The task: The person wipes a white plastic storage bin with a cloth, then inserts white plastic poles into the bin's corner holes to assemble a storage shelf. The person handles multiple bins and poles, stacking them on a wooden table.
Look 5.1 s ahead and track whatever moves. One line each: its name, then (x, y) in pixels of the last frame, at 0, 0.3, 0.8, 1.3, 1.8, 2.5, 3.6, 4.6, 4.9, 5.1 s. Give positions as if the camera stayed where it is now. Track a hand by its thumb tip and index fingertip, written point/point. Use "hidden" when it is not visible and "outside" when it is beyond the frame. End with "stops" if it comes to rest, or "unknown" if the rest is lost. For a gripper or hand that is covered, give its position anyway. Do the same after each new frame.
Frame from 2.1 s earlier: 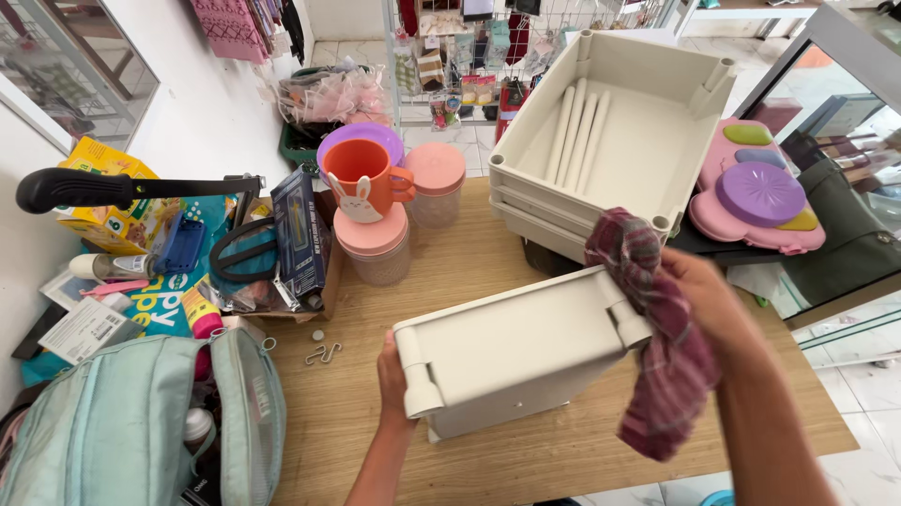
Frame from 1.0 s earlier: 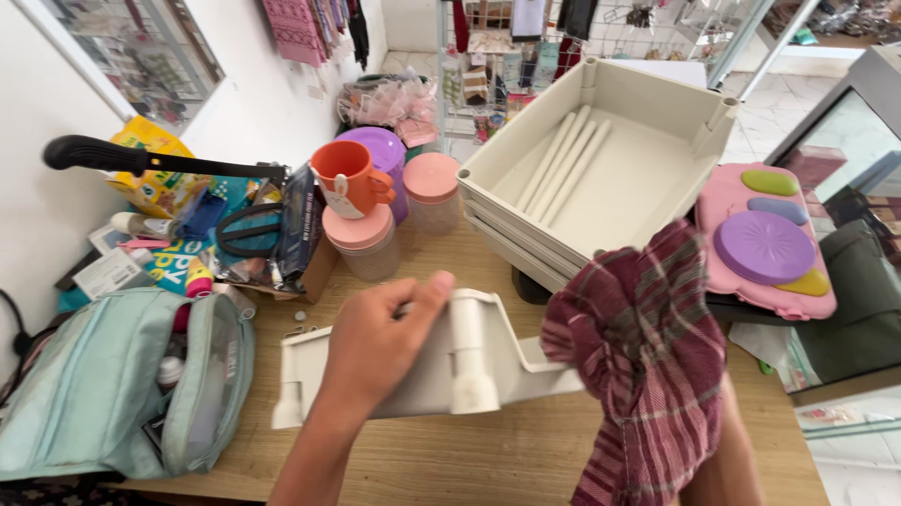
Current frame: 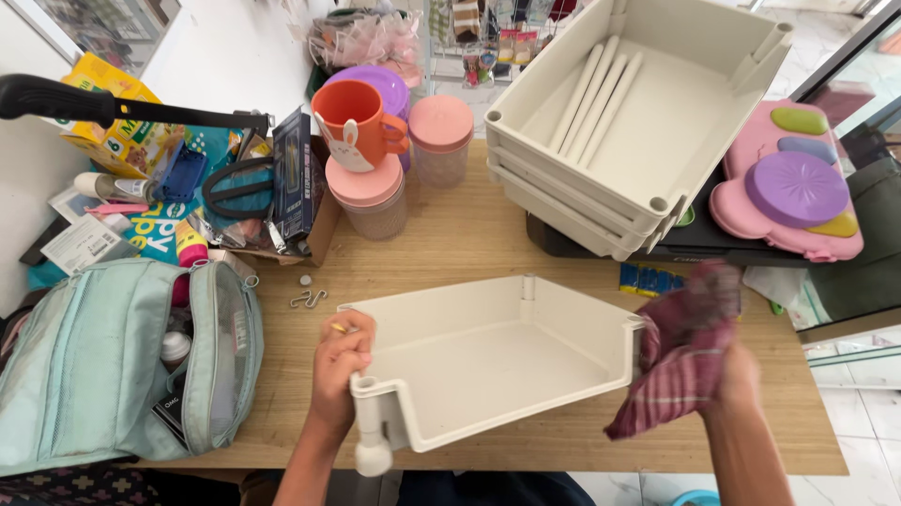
white plastic storage bin: (493, 358) (465, 366) (460, 338) (457, 336) (455, 326) (449, 318) (448, 327) stops
maroon plaid cloth: (679, 351) (627, 392) (597, 398) (496, 314) (422, 314) (423, 301) (468, 366) (423, 382) (394, 367) (406, 373)
left hand: (365, 357)/(355, 364) (328, 337)/(317, 298) (379, 306)/(365, 277) (365, 281)/(363, 258) (365, 279)/(364, 258) stops
right hand: (721, 312)/(694, 298) (623, 334)/(604, 335) (588, 339)/(580, 338) (492, 286)/(513, 268) (394, 305)/(410, 278) (413, 302)/(445, 260) (450, 378)/(429, 388) (430, 395)/(401, 379) (388, 391)/(367, 368) (413, 393)/(396, 394)

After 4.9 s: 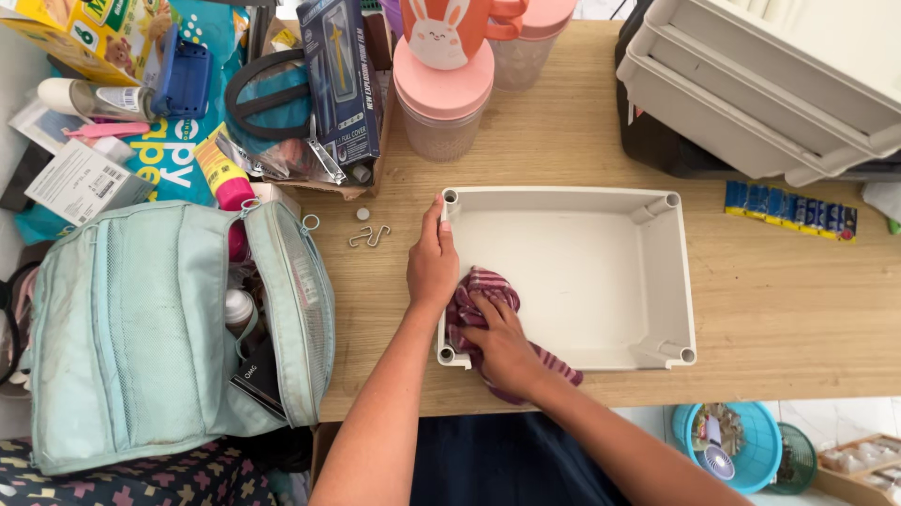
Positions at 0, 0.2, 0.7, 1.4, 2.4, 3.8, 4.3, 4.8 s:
white plastic storage bin: (565, 278) (567, 283) (565, 281) (563, 290) (557, 286) (541, 283) (569, 290) (569, 290)
maroon plaid cloth: (489, 326) (499, 331) (496, 316) (500, 266) (572, 348) (772, 333) (765, 348) (765, 348)
left hand: (445, 226)/(441, 199) (446, 225)/(440, 196) (446, 226)/(440, 197) (447, 226)/(441, 197) (445, 230)/(438, 200) (449, 226)/(439, 198) outside outside
right hand: (484, 352)/(458, 329) (511, 352)/(491, 354) (509, 343)/(484, 345) (493, 282)/(468, 260) (568, 341)/(541, 337) (778, 306)/(781, 279) outside/(864, 236) outside

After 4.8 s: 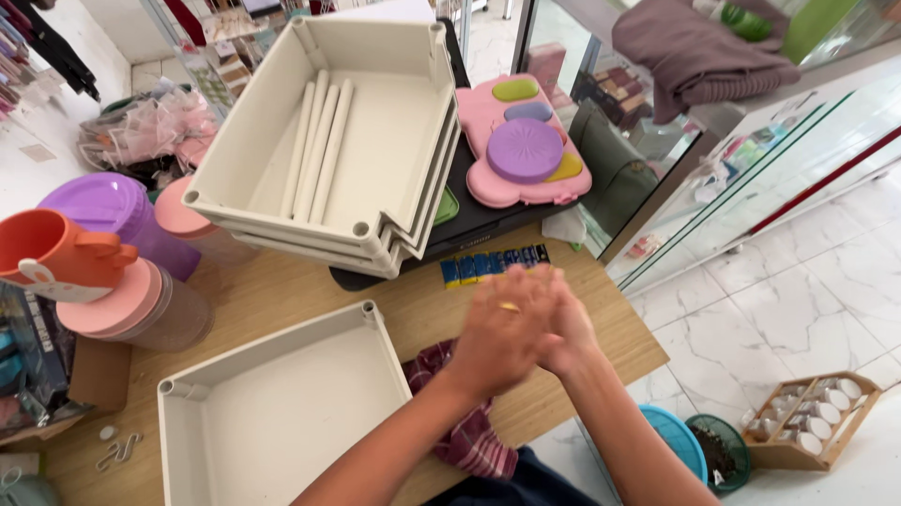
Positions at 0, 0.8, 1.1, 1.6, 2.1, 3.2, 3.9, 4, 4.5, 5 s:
left hand: (551, 341)/(547, 296) (568, 342)/(574, 297) (517, 298)/(488, 258) (542, 348)/(545, 318) (551, 344)/(531, 333) (480, 280)/(523, 279) (422, 319)/(407, 287) (379, 300)/(360, 274) (205, 268)/(166, 255) (322, 383)/(286, 344)
right hand: (561, 264)/(524, 257) (562, 264)/(502, 273) (628, 235)/(559, 235) (605, 255)/(533, 262) (587, 255)/(518, 269) (499, 341)/(491, 294) (648, 173)/(580, 174) (623, 161)/(567, 159) (510, 113)/(485, 105) (397, 260)/(368, 267)

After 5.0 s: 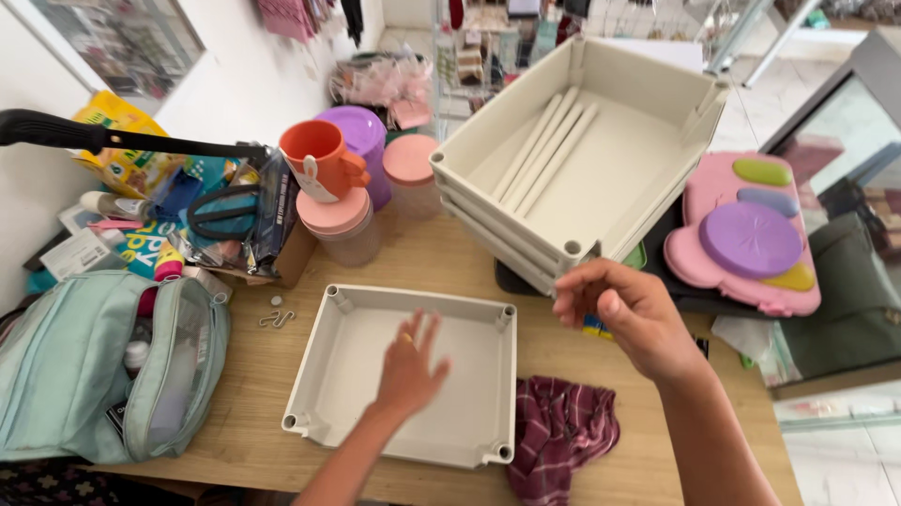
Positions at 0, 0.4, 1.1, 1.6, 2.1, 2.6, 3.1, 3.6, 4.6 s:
maroon plaid cloth: (560, 433) (560, 433) (560, 433) (560, 433) (560, 433) (560, 433) (560, 433) (624, 430) (694, 418)
white plastic pole: (556, 160) (556, 160) (556, 160) (562, 156) (647, 122) (760, 272) (590, 380) (583, 361) (640, 356)
left hand: (448, 363)/(435, 315) (463, 276)/(466, 267) (549, 143)/(534, 136) (552, 183)/(551, 175) (616, 151)/(613, 152) (667, 326)/(662, 325) (537, 410)/(535, 409) (547, 402)/(540, 403) (599, 405)/(586, 400)
right hand: (613, 303)/(570, 293) (661, 245)/(643, 232) (600, 142)/(625, 103) (642, 177)/(666, 146) (702, 176)/(660, 180) (756, 270)/(730, 264) (539, 477)/(553, 395) (644, 411)/(625, 404) (744, 395)/(708, 383)

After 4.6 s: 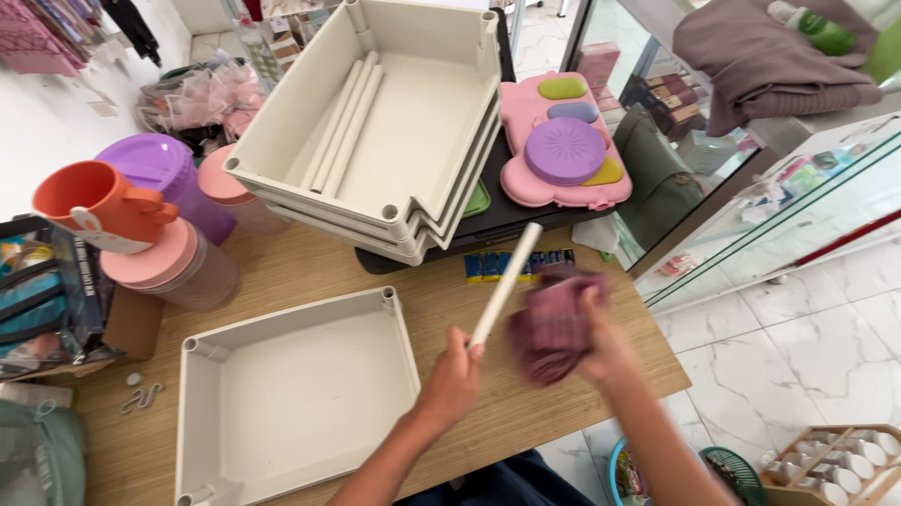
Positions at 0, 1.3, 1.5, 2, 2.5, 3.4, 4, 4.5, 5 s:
maroon plaid cloth: (556, 326) (549, 371) (572, 374) (542, 346) stops
white plastic pole: (504, 288) (531, 276) (502, 254) (411, 319) (435, 272) (385, 289) (376, 296) (369, 290) (367, 292)
left hand: (481, 346)/(471, 346) (509, 206)/(517, 212) (473, 186)/(481, 194) (408, 256)/(423, 268) (361, 300)/(351, 277) (369, 349)/(370, 313) (359, 361)/(367, 322) (361, 361)/(369, 326) (354, 349)/(367, 323)
right hand: (595, 289)/(571, 288) (541, 365)/(551, 351) (559, 368)/(576, 353) (449, 348)/(453, 308) (413, 286)/(419, 283) (367, 305)/(375, 298) (358, 318)/(364, 310) (353, 310)/(363, 305) (354, 307)/(364, 302)

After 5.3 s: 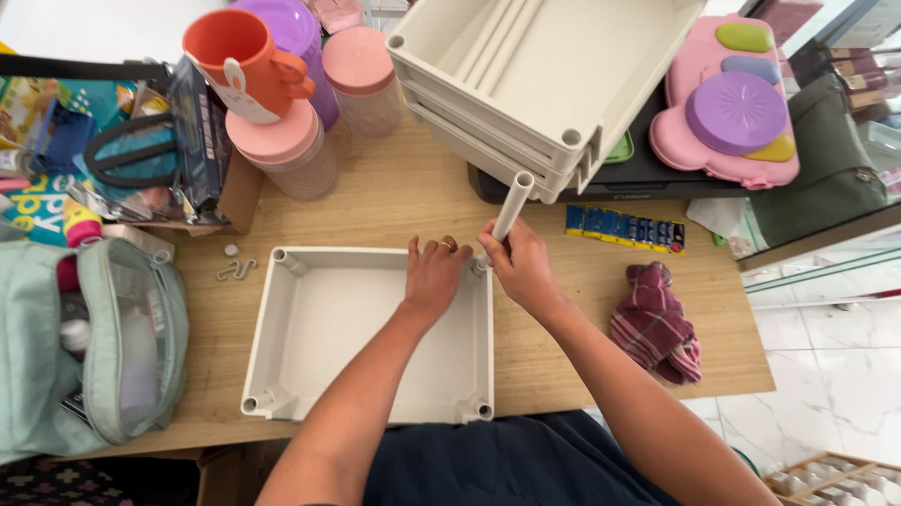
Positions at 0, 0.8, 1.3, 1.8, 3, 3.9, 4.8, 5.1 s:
white plastic pole: (504, 221) (466, 204) (461, 197) (457, 206) (459, 222) (460, 203) stops
white plastic pole: (510, 45) (510, 45) (510, 45) (510, 45) (510, 45) (510, 45) (527, 42) outside
left hand: (449, 265)/(465, 254) (450, 256)/(450, 230) (481, 262)/(456, 227) (478, 263)/(453, 230) (393, 247)/(385, 233) (565, 0)/outside outside outside
right hand: (483, 238)/(488, 237) (488, 140)/(455, 172) (458, 144)/(466, 181) (461, 157)/(475, 189) (454, 157)/(448, 174) (596, 43)/(597, 31) (535, 55)/(510, 39) outside

